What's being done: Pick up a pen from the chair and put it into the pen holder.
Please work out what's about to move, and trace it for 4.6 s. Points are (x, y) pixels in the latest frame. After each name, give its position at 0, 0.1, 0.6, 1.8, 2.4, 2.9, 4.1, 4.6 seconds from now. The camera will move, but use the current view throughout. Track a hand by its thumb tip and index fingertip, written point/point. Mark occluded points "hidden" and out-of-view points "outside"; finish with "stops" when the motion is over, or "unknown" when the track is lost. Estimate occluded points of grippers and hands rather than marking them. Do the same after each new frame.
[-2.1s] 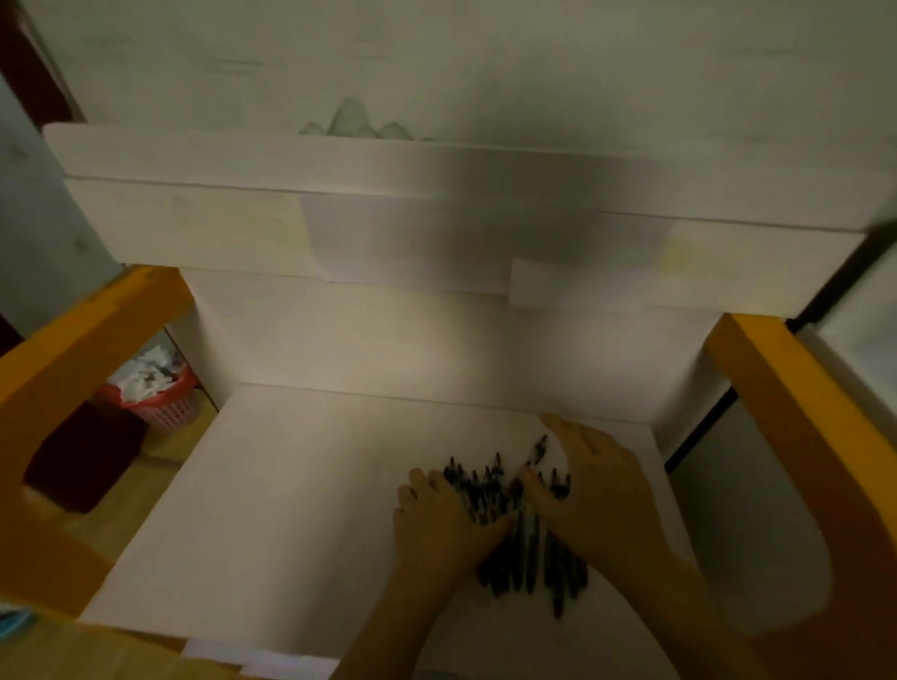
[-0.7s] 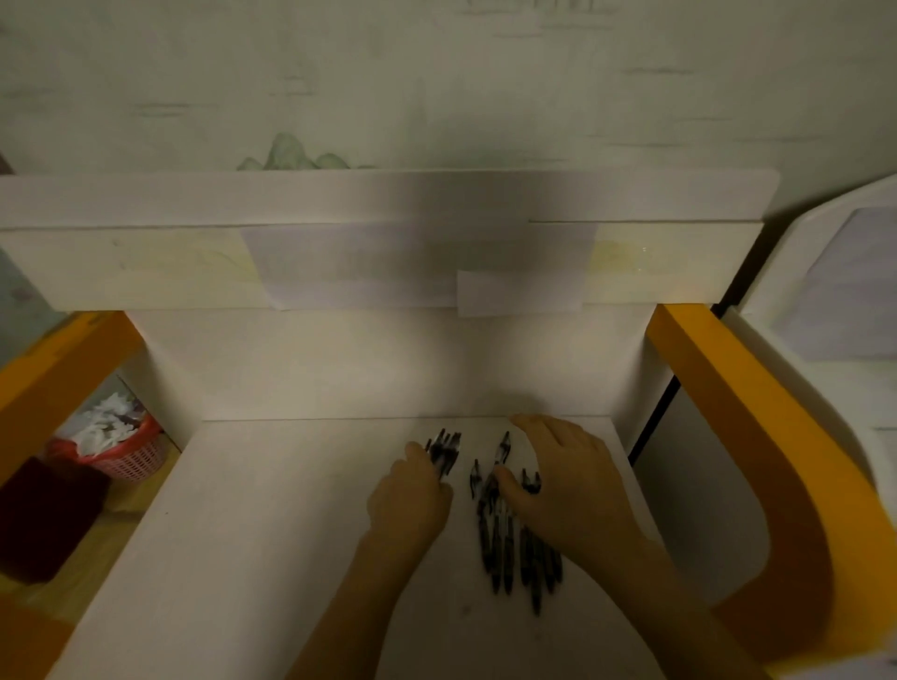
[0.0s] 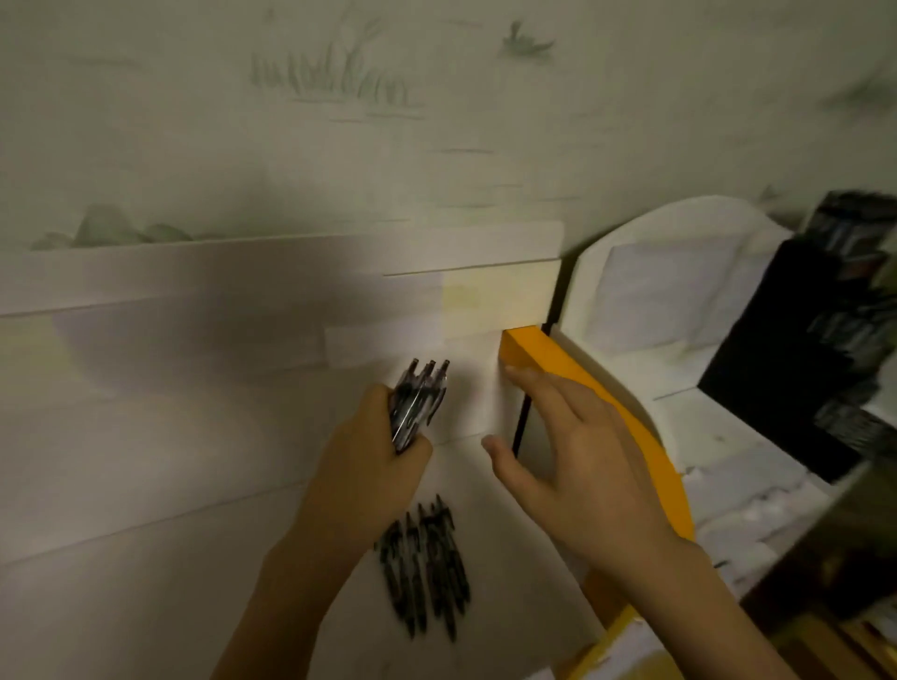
bunch of black pens: (415, 404) (474, 386) outside outside outside (894, 358) outside (885, 359)
left hand: (426, 425)/(421, 419) (478, 408)/(474, 399) outside outside outside outside/(895, 361) outside outside/(885, 362)
right hand: (501, 437)/(521, 365) (564, 427)/(587, 354) outside outside outside outside outside outside

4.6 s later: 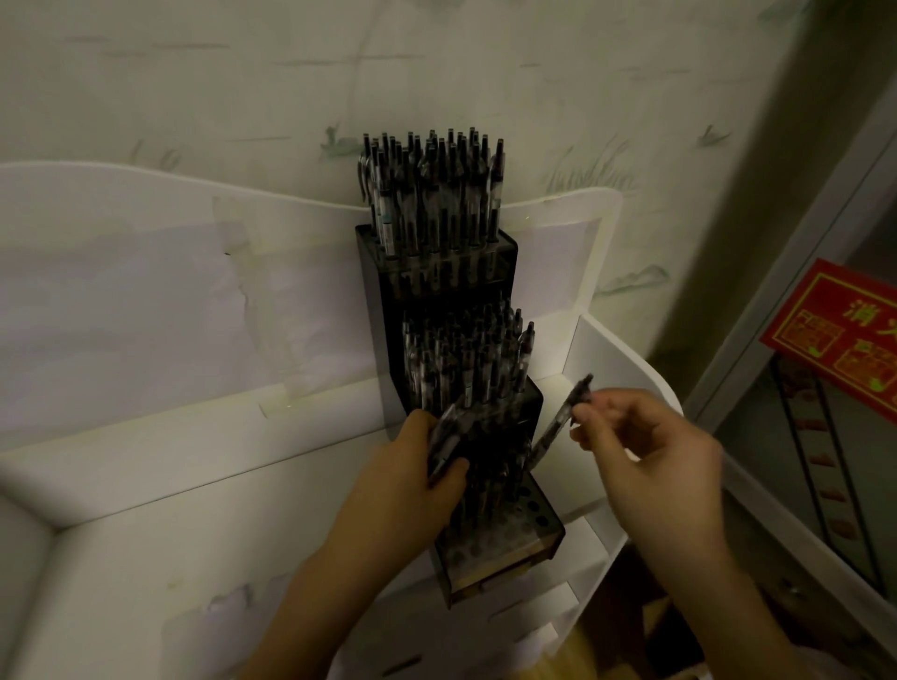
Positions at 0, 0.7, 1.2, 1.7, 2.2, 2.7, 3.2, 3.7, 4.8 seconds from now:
bunch of black pens: (446, 442) (442, 442) (476, 441) (472, 443) (454, 439) (444, 443) (446, 444) (428, 458) (363, 476)
black and clear pen: (558, 423) (516, 490) hidden hidden hidden hidden hidden hidden hidden
black and clear pen: hidden hidden hidden (539, 425) (558, 443) (524, 472) (525, 470) hidden hidden
left hand: (467, 454)/(448, 447) (464, 451)/(445, 441) (494, 460)/(474, 449) (496, 462)/(479, 443) (477, 455)/(460, 443) (466, 458)/(449, 446) (469, 460)/(452, 444) (447, 475)/(439, 461) (390, 479)/(370, 483)
right hand: (577, 415)/(575, 412) (518, 476)/(519, 473) (515, 446)/(511, 439) (581, 405)/(568, 407) (572, 423)/(570, 421) (536, 458)/(536, 454) (539, 444)/(541, 424) (444, 460)/(438, 447) (471, 482)/(472, 473)

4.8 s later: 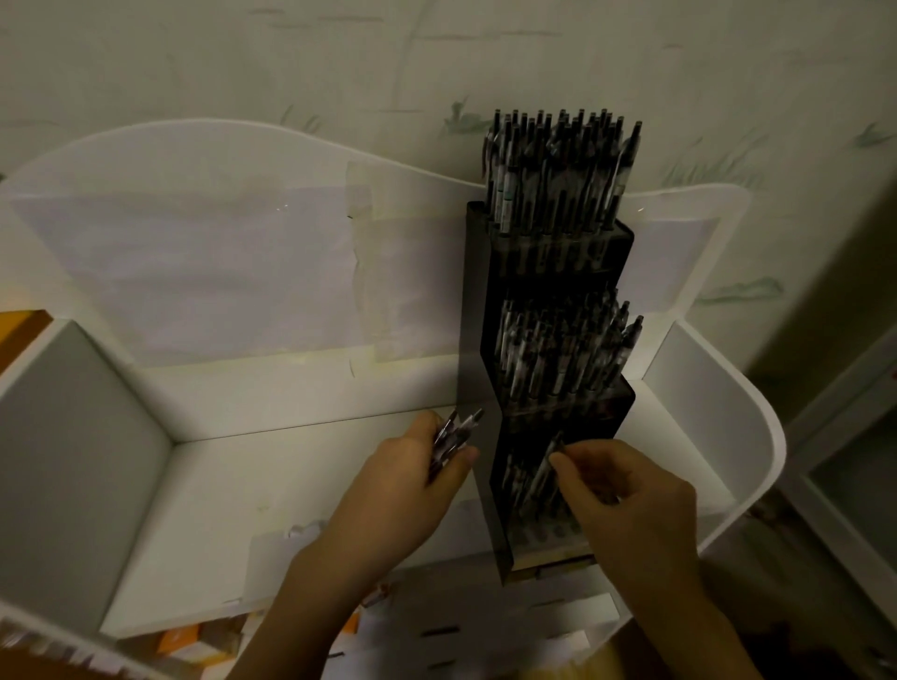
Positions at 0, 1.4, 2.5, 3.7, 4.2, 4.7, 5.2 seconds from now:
bunch of black pens: (450, 440) (463, 455) (474, 455) hidden hidden hidden hidden
black and clear pen: (541, 474) (525, 506) hidden hidden hidden hidden hidden
black and clear pen: hidden hidden hidden (537, 475) (586, 449) (598, 481) (560, 505)
left hand: (476, 448)/(455, 448) (482, 462)/(471, 459) (496, 466)/(482, 466) (540, 484)/(543, 490) (531, 479)/(534, 470) (518, 467)/(516, 426) (518, 466)/(515, 424)
right hand: (555, 465)/(558, 456) (524, 494)/(534, 480) (592, 466)/(595, 451) (561, 481)/(552, 447) (654, 453)/(643, 437) (617, 476)/(619, 456) (563, 497)/(566, 477)

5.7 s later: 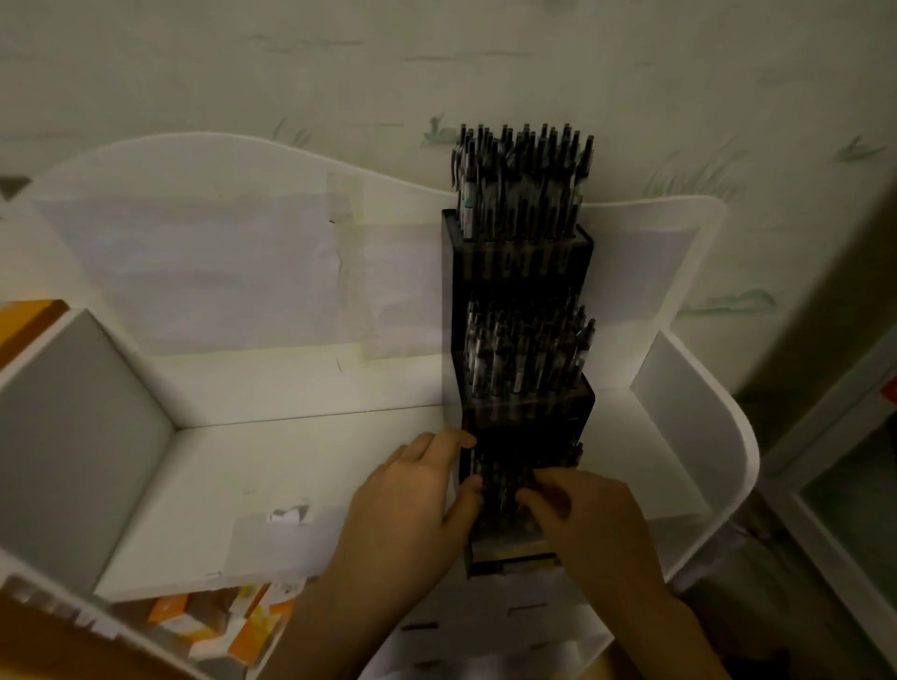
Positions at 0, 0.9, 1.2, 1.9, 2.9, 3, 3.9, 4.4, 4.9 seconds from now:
left hand: (480, 471)/(480, 428) outside/(57, 679) unknown
right hand: (520, 489)/(522, 472) outside/(230, 544) outside outside outside outside outside outside outside

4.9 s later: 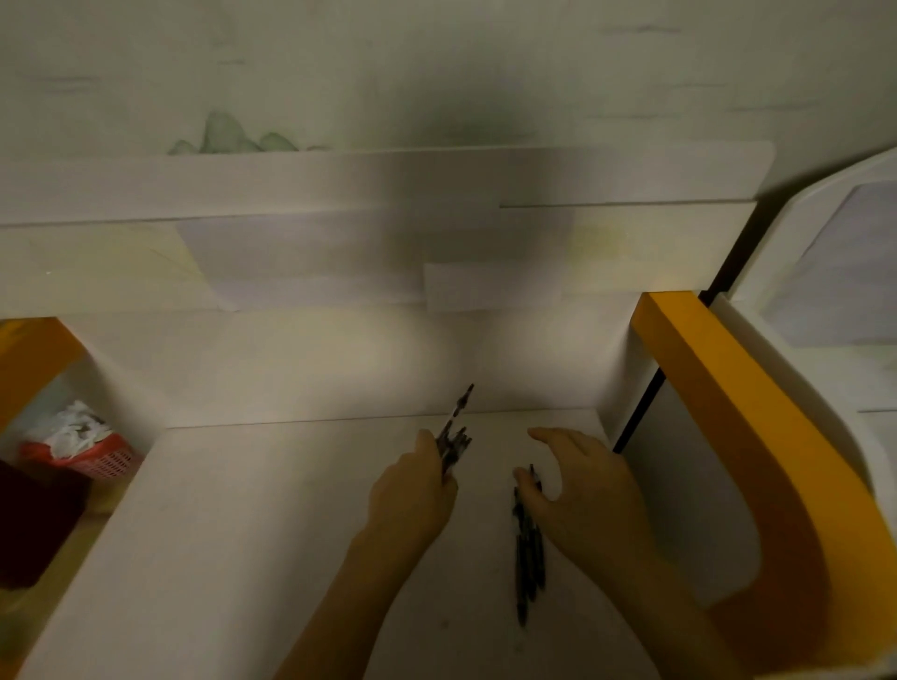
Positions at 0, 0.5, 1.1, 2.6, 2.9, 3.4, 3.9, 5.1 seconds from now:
bunch of black pens: (450, 449) (511, 414) outside outside outside outside outside outside
black and clear pen: (453, 418) (527, 357) outside outside outside outside outside hidden
left hand: (450, 461)/(435, 449) (520, 429)/(512, 420) outside outside outside outside outside outside
right hand: (518, 469)/(533, 429) (585, 459)/(614, 402) unknown

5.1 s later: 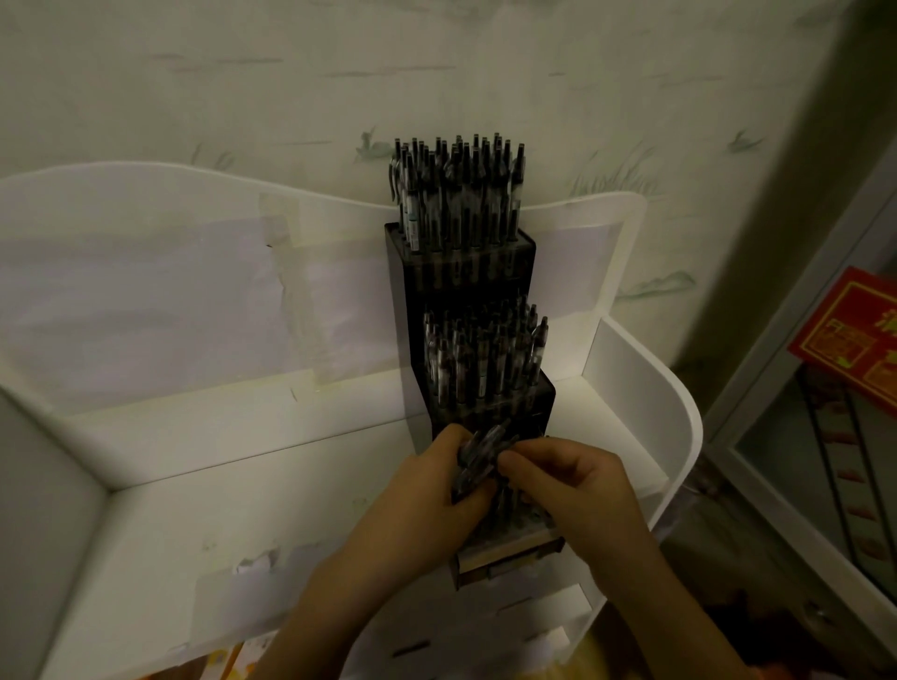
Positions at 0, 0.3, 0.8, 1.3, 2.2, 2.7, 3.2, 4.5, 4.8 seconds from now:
bunch of black pens: (479, 458) (484, 460) (463, 448) (458, 452) (466, 460) (498, 480) (466, 472) stops
black and clear pen: hidden hidden (578, 431) (535, 467) (530, 492) hidden hidden hidden hidden
black and clear pen: hidden hidden hidden hidden hidden (515, 473) (577, 435) (535, 483) (536, 484)
left hand: (496, 474)/(486, 460) (507, 474)/(493, 459) (490, 466)/(471, 455) (479, 464)/(463, 460) (491, 474)/(475, 470) (526, 496)/(509, 489) (490, 483)/(474, 482) stops
right hand: (509, 461)/(500, 448) (520, 448)/(515, 442) (611, 415)/(603, 404) (547, 458)/(547, 445) (537, 472)/(534, 457) (541, 466)/(519, 450) (650, 412)/(639, 395) (548, 466)/(546, 454) (550, 455)/(556, 441)

